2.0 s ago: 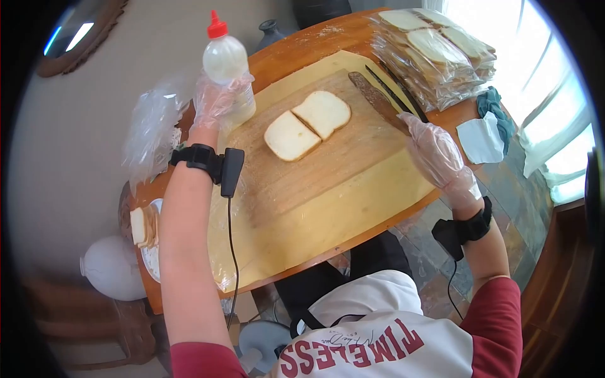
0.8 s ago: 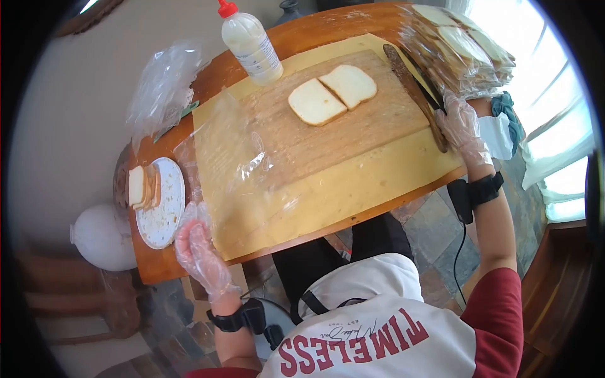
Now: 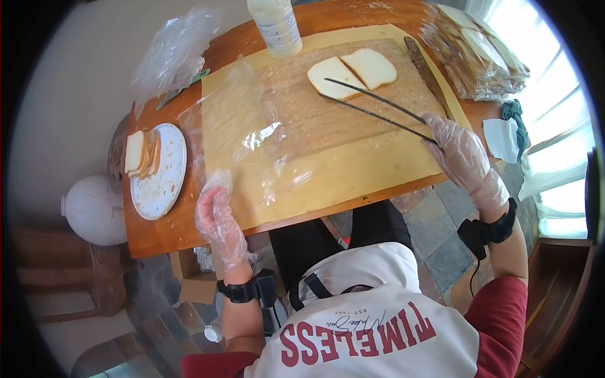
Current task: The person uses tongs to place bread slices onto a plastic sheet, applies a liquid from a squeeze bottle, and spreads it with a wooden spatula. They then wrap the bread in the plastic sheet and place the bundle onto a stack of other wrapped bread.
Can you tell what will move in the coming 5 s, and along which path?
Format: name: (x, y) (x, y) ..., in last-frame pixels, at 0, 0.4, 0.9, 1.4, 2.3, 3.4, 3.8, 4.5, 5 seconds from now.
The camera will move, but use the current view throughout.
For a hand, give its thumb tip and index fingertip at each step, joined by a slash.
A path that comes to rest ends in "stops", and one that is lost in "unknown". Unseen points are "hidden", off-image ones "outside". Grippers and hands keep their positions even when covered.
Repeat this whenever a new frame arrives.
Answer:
black tongs: (402, 117) (409, 126) (445, 130) (456, 126) (436, 124) (408, 60) (457, 76) (454, 127) (458, 131)
white bread slice: (336, 78) (336, 75) (365, 62) (372, 65) (372, 62) (374, 67) stops
right hand: (429, 141)/(427, 120) (429, 148)/(427, 132) (443, 149)/(439, 150) (456, 148)/(456, 152) (455, 155)/(456, 132) (423, 63)/(417, 49) (461, 98)/(451, 86) (446, 128)/(451, 138) (448, 134)/(451, 142)

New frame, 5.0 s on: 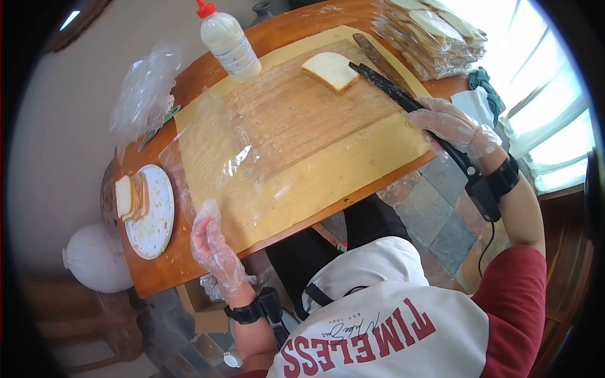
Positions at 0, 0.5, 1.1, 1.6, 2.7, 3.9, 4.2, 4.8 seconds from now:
black tongs: (420, 112) (420, 116) (445, 170) (425, 165) (408, 167) (354, 201) (327, 187) (321, 185)
white bread slice: (331, 69) (330, 70) (358, 105) (347, 101) (332, 95) (261, 150) (238, 138) (233, 139)
white bread slice: (331, 79) (330, 81) (355, 116) (343, 112) (329, 105) (264, 158) (242, 146) (236, 147)
clear plastic sheet: (215, 162) (215, 162) (215, 162) (215, 162) (215, 154) (234, 140) (231, 151) (236, 152)
left hand: (212, 222)/(210, 218) (212, 222)/(209, 217) (208, 223)/(207, 218) (224, 236)/(204, 224) (233, 201)/(223, 180) (243, 167)/(240, 169) (249, 193)/(226, 166) (245, 212)/(243, 197)
right hand: (413, 118)/(419, 125) (416, 126)/(409, 119) (449, 190)/(438, 180) (428, 179)/(415, 176) (409, 175)/(394, 175) (356, 223)/(345, 219) (315, 202)/(316, 201) (305, 202)/(309, 201)

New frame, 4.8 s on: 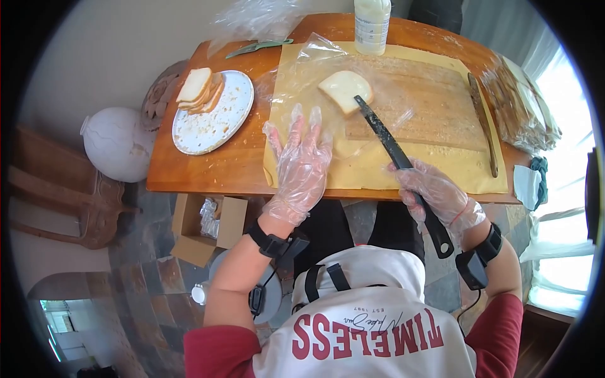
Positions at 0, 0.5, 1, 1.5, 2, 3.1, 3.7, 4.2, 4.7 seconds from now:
black tongs: (405, 168) (370, 136) (354, 128) (390, 150) (482, 140) (482, 122) (482, 122) (490, 111) (397, 44)
white bread slice: (346, 90) (323, 70) (315, 64) stops
white bread slice: (344, 98) (321, 78) (315, 72) stops
clear plastic sheet: (333, 104) (319, 111) (314, 110) (322, 115) (325, 120) (326, 119) (324, 123) (322, 121) (322, 118)
left hand: (322, 155)/(329, 142) (314, 167)/(322, 154) (313, 166)/(318, 161) (305, 168)/(312, 161) (300, 176)/(302, 167) (287, 184)/(283, 181) (271, 167)/(272, 168) (276, 155)/(268, 166) (271, 154)/(264, 163)
right hand: (399, 170)/(393, 174) (352, 133)/(364, 142) (337, 121)/(347, 135) (386, 161)/(397, 172) (483, 154)/(485, 150) (495, 121)/(498, 123) (492, 122)/(494, 125) (495, 120)/(496, 118) (378, 56)/(378, 41)

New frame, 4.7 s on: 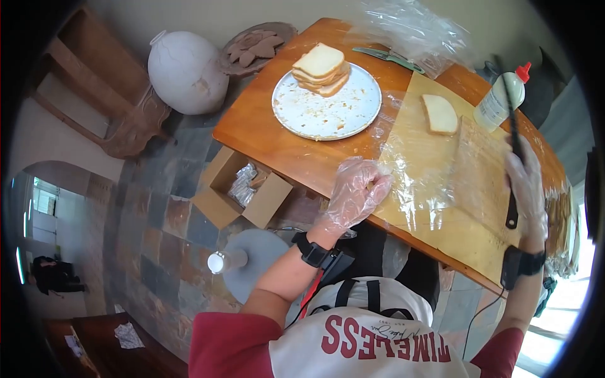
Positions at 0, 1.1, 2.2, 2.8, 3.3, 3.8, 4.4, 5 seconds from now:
black tongs: (516, 146) (390, 74) (431, 134) (525, 251) (533, 258) (531, 252) (529, 232) (502, 221)
white bread slice: (319, 60) (323, 56) (354, 57) (522, 178) (527, 186) (527, 185) (518, 176) (503, 178)
white bread slice: (318, 72) (317, 63) (350, 68) (525, 193) (538, 203) stops
clear plastic sheet: (432, 168) (423, 172) (422, 167) (438, 177) (446, 176) (446, 176) (444, 174) (442, 174)
left hand: (386, 181)/(375, 185) (385, 179)/(374, 180) (387, 179)/(379, 179) (387, 180)/(385, 175) (402, 198)/(399, 194) stops
right hand: (506, 155)/(508, 139) (394, 77)/(393, 71) (413, 120)/(411, 132) (524, 250)/(518, 254) (531, 254)/(528, 264) (529, 251)/(531, 246) (526, 246)/(536, 232) (505, 231)/(511, 219)

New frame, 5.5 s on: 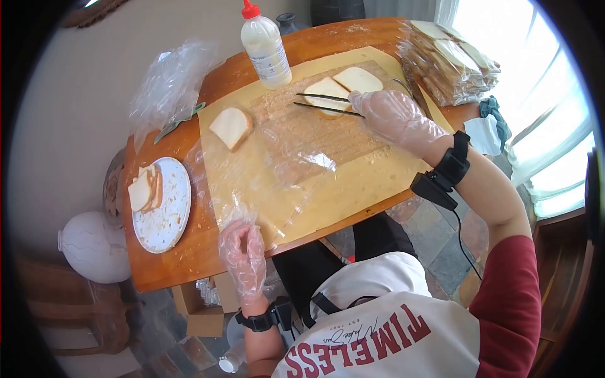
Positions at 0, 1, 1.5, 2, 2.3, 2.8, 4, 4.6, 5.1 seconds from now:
squeeze bottle with red cap: (266, 50) (266, 50) (266, 50) (266, 50) (266, 50) (268, 43) (308, 35) (311, 33) (294, 30)
wooden spatula: (417, 94) (417, 94) (417, 94) (417, 94) (417, 94) (433, 90) (407, 93) (396, 91) (388, 89)
black tongs: (361, 108) (414, 118) (434, 108) (446, 99) (430, 79) stops
clear plastic sheet: (262, 173) (262, 174) (264, 173) (280, 171) stops
left hand: (253, 232)/(248, 230) (252, 232)/(249, 230) (247, 237)/(244, 235) (242, 114)/(236, 107) (264, 63)/(225, 51) (288, 48)/(270, 33) (313, 34)/(324, 34) (319, 32)/(326, 33) (303, 26)/(310, 28)
right hand: (361, 110)/(363, 104) (421, 130)/(411, 110) (435, 123)/(430, 100) (419, 103)/(426, 98) (425, 102)/(426, 94) (443, 103)/(436, 81) (423, 110)/(415, 97) (413, 103)/(404, 93) (410, 107)/(396, 89)

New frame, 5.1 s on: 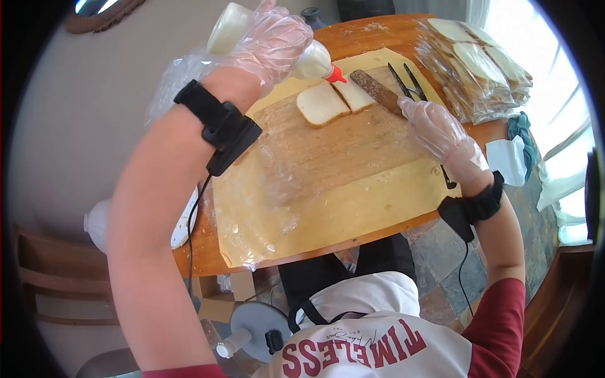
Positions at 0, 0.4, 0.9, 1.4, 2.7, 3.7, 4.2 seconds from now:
squeeze bottle with red cap: (276, 46) (278, 50) (284, 40) (271, 58) (267, 63) stops
wooden spatula: (393, 105) (399, 109) (456, 113) (442, 111) (433, 123) stops
black tongs: (418, 101) (418, 101) (418, 101) (418, 101) (367, 162) (420, 168) (429, 167)
white bread slice: (322, 104) (322, 104) (322, 104) (322, 104) (322, 104) (348, 88) (354, 90)
left hand: (285, 40)/(294, 41) (279, 46)/(296, 38) (302, 52)/(288, 32) (283, 66)/(260, 54) (235, 241)/(218, 228) stops
right hand: (419, 125)/(403, 104) (418, 133)/(409, 120) (467, 135)/(462, 122) (458, 126)/(458, 126) (410, 166)/(406, 139) (426, 163)/(421, 164) (433, 162)/(431, 166)

